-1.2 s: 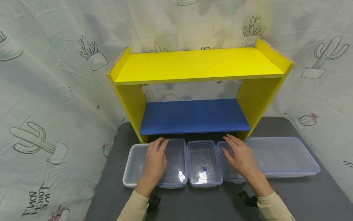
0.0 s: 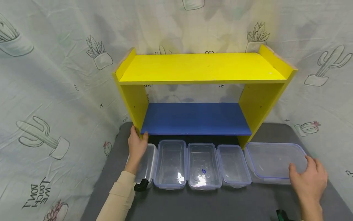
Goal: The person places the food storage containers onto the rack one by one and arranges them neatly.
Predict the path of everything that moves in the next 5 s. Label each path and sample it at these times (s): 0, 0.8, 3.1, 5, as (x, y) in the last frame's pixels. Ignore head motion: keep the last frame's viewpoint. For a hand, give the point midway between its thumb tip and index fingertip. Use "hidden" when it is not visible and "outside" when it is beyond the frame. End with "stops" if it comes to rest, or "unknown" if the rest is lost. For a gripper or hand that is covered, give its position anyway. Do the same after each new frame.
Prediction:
right hand: (302, 163) (314, 174) (312, 176) unknown

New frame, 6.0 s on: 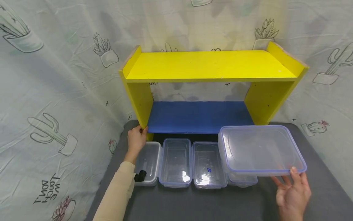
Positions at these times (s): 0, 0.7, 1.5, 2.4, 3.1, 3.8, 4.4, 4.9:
large clear food container with blue-rimmed lid: hidden (249, 144) (238, 138) (231, 130) (224, 122) (221, 121) (218, 118) (213, 116)

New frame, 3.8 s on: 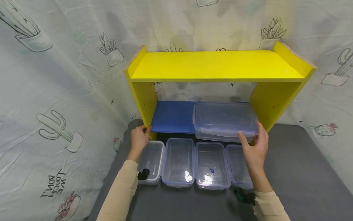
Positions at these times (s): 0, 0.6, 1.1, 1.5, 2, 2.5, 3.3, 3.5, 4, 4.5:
large clear food container with blue-rimmed lid: (226, 122) (223, 118) (217, 117) (213, 115) (207, 115) (197, 113) (185, 111) (182, 111) (178, 110) (178, 109)
right hand: (248, 128) (239, 126) (233, 124) (229, 123) (222, 121) (212, 119) (197, 117) (194, 116) (190, 116) (189, 114)

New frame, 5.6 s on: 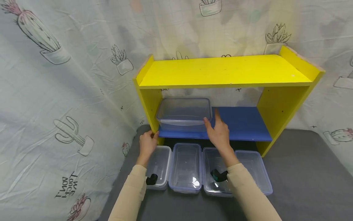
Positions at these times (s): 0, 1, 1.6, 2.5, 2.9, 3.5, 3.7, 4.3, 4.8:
right hand: (208, 113) (223, 124) (238, 131) (251, 147) (256, 152) (260, 160) (261, 164) (263, 172) (261, 174)

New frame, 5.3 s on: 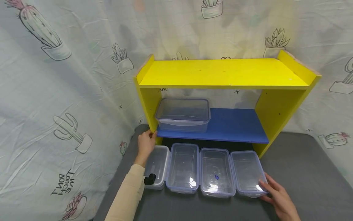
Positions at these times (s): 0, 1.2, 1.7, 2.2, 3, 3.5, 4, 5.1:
small clear food container with blue-rimmed lid: (249, 174) (251, 172) (253, 171) (250, 166) (246, 158) (242, 151) (240, 143) (237, 135)
right hand: (261, 176) (268, 181) (271, 181) (269, 175) (266, 168) (260, 160) (256, 151) (251, 146)

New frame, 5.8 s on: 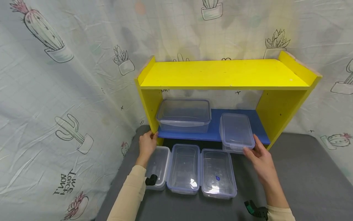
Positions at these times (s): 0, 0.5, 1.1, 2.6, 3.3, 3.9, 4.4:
small clear food container with blue-rimmed lid: (237, 132) (236, 130) (235, 127) (232, 118) stops
right hand: (249, 142) (246, 142) (241, 140) (239, 130) (251, 142) (240, 158) (233, 168)

